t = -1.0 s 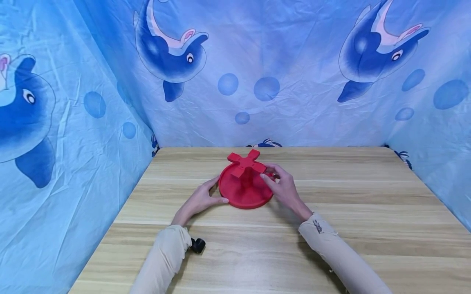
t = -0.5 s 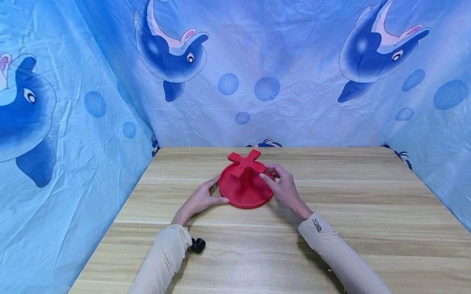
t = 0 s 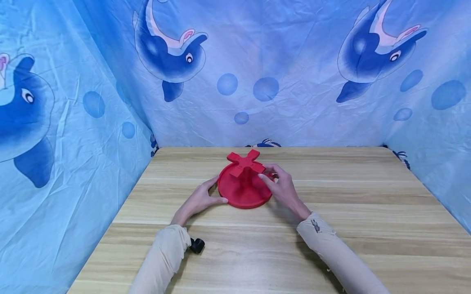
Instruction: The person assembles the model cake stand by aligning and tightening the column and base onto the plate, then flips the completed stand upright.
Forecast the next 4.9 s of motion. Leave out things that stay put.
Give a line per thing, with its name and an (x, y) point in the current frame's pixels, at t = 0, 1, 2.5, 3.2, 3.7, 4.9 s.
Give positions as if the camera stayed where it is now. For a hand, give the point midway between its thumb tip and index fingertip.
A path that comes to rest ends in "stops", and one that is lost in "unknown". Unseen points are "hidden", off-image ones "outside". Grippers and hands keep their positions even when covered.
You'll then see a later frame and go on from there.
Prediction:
red model cake stand: (245, 183) (245, 183) (246, 182) (252, 176) (255, 173) (262, 168)
right hand: (257, 173) (268, 179) (264, 186) (272, 181) (278, 178) (289, 167)

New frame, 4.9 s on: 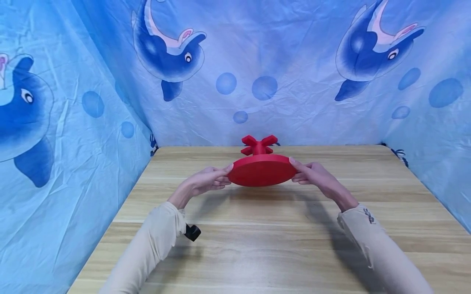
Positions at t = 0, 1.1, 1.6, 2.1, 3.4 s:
red model cake stand: (261, 167) (263, 174) stops

